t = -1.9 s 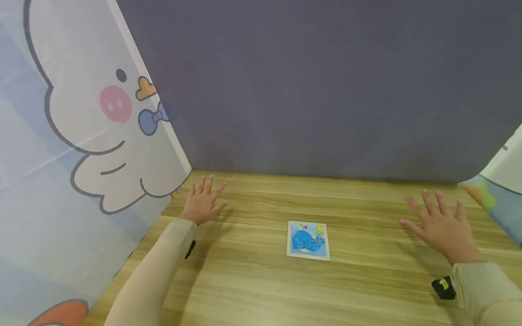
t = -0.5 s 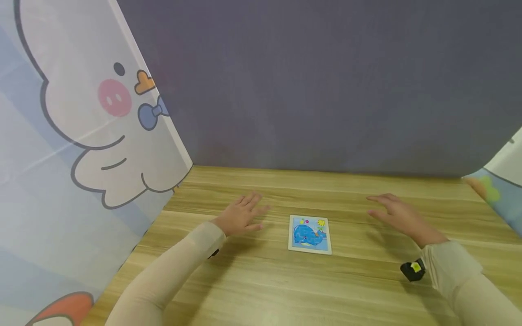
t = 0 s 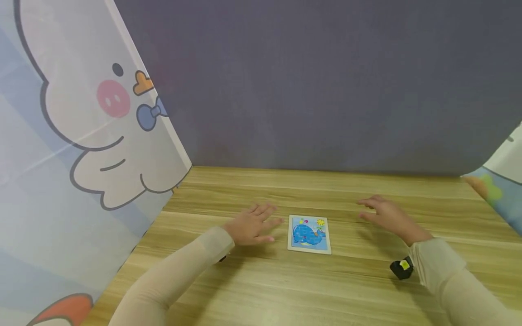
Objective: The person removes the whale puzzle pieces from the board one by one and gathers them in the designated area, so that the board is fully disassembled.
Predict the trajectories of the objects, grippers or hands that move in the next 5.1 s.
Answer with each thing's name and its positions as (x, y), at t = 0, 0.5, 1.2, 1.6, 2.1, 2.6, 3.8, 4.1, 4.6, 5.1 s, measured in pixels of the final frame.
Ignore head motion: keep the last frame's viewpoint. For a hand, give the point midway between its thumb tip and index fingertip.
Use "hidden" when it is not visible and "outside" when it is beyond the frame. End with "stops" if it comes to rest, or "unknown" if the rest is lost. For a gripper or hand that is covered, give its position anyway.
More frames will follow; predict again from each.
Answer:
left hand: (278, 234) (291, 246) (305, 256) (309, 256) unknown
right hand: (362, 211) (349, 214) (328, 215) (320, 218) (308, 220) (302, 224) (298, 227) (297, 228) (302, 224) unknown

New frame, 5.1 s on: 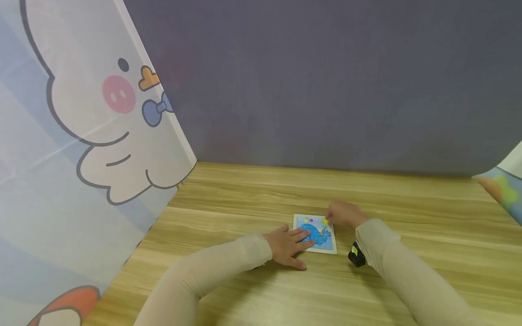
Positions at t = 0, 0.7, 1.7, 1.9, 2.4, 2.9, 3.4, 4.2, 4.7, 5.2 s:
puzzle piece with yellow sun: (325, 223) (326, 222) (325, 223) (325, 223) (326, 223) (325, 222) (325, 223) (327, 221) (338, 219) (344, 221)

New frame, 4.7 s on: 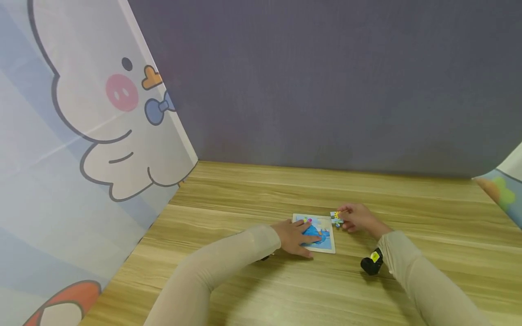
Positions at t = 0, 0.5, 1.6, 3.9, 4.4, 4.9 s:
puzzle piece with yellow sun: (337, 218) (344, 220) (356, 221) hidden hidden (413, 230)
right hand: (341, 218) (347, 219) (361, 220) unknown

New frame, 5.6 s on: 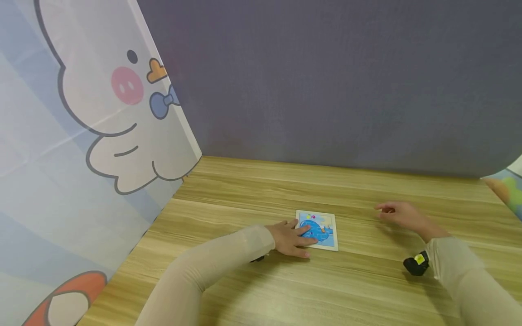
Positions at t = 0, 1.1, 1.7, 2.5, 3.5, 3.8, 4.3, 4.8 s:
right hand: (381, 216) (346, 219) (336, 220) (327, 226) (324, 227) stops

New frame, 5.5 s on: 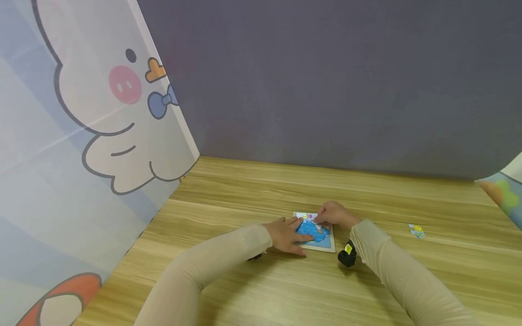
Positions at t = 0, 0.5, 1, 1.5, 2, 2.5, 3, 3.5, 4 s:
right hand: (319, 225) (317, 225) (318, 225) (317, 221) (317, 221) (315, 221) (314, 215) (320, 212) (328, 212)

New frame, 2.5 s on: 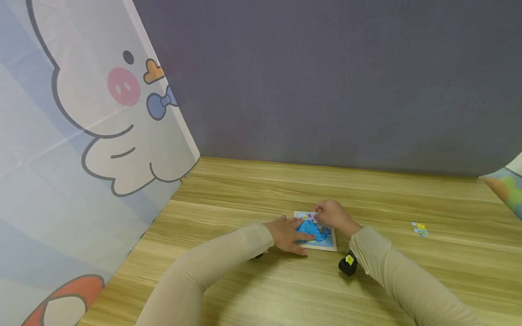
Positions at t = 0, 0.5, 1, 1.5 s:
puzzle piece with pink spot: (312, 216) (310, 214) (315, 212) (322, 211)
right hand: (316, 220) (315, 214) (321, 212) (330, 211)

